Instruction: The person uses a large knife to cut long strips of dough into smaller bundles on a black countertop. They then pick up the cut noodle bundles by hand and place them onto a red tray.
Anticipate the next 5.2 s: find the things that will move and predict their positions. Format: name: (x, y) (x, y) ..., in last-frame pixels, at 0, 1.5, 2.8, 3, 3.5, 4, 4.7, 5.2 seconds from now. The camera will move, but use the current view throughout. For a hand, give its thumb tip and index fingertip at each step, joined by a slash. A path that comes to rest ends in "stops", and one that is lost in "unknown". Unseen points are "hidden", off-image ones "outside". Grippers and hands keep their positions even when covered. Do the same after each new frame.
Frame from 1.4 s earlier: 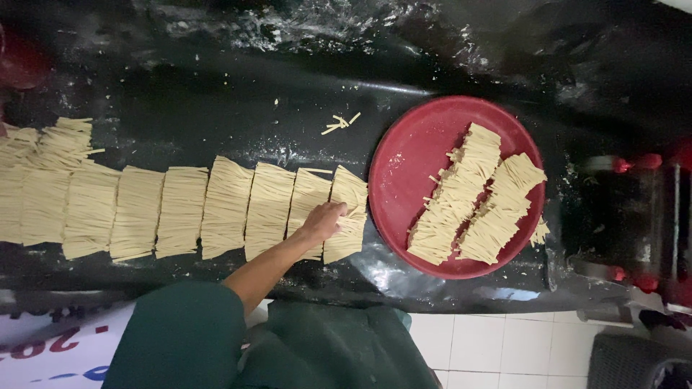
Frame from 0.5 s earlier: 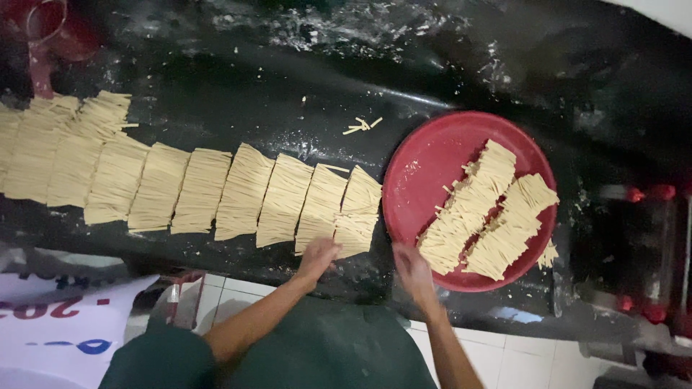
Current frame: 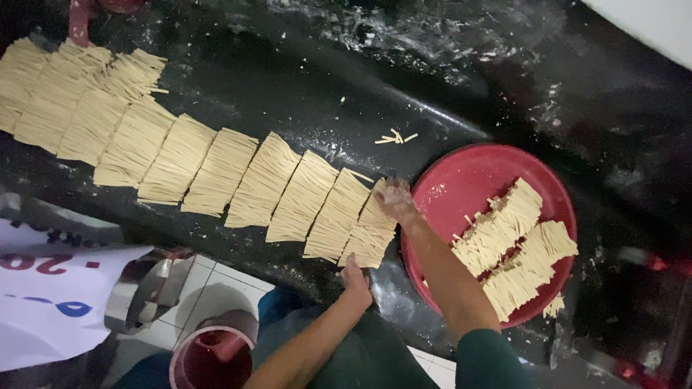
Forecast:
bundle of cut noodles: (371, 227) (369, 249) (442, 223) (438, 214) (432, 216) (428, 224) stops
bundle of cut noodles: (337, 216) (337, 216) (337, 216) (337, 216) (337, 216) (337, 216) (327, 224) (325, 223)
left hand: (351, 249)/(349, 267) (369, 251)/(354, 250) (453, 229)/(434, 226) (447, 224)/(421, 221) (439, 227)/(411, 231) (344, 258)/(343, 266) (323, 231)/(327, 242) (321, 228)/(317, 237)
right hand: (373, 196)/(385, 182) (370, 242)/(381, 239) (445, 217)/(457, 206) (446, 213)/(448, 191) (439, 204)/(441, 190) (408, 183)/(411, 172) (317, 219)/(333, 207) (319, 228)/(335, 214)

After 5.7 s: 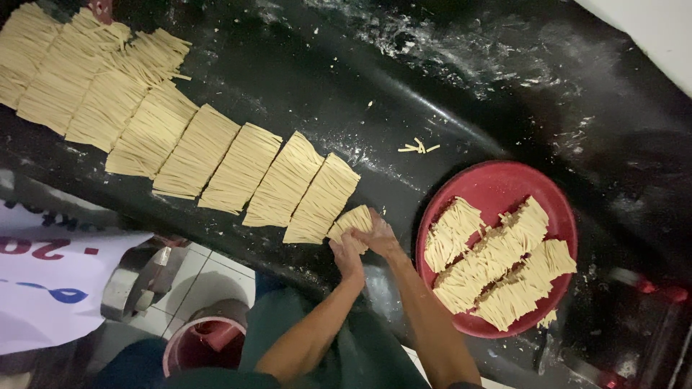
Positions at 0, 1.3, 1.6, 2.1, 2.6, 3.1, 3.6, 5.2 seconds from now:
bundle of cut noodles: (351, 226) (460, 209) (480, 191) (472, 191) (482, 189) stops
round red tray: (496, 249) (496, 249) (496, 249) (496, 249) (496, 249) (496, 249) (496, 249) (470, 245)
left hand: (346, 232)/(341, 237) (460, 217)/(438, 213) (489, 202)/(457, 203) (491, 219)/(457, 217) (427, 263)/(421, 256) (410, 293)/(409, 290) (352, 298)/(354, 295) (415, 143)/(446, 155)
right hand: (348, 231)/(360, 218) (470, 216)/(474, 203) (498, 194)/(501, 174) (498, 180)/(495, 173) (522, 291)/(518, 290) (485, 356)/(489, 346) outside/(438, 383) (441, 326)/(436, 320)

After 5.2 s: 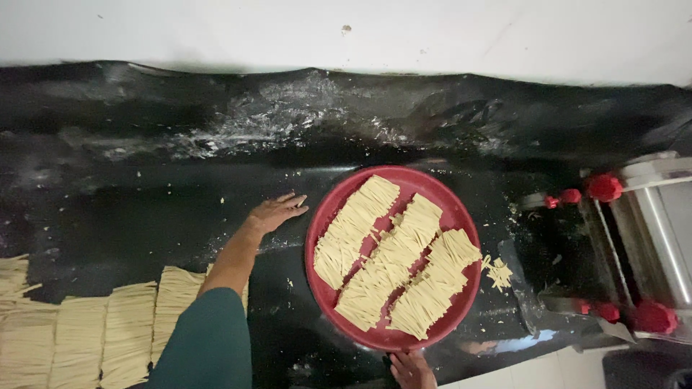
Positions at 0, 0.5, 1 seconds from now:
small bunch of loose noodle scraps: hidden (285, 212) (300, 203)
left hand: (273, 213)/(307, 205) (276, 220)/(288, 213) (301, 211)/(304, 209)
right hand: (412, 351)/(408, 346) (428, 347)/(421, 340) (415, 367)/(403, 353)

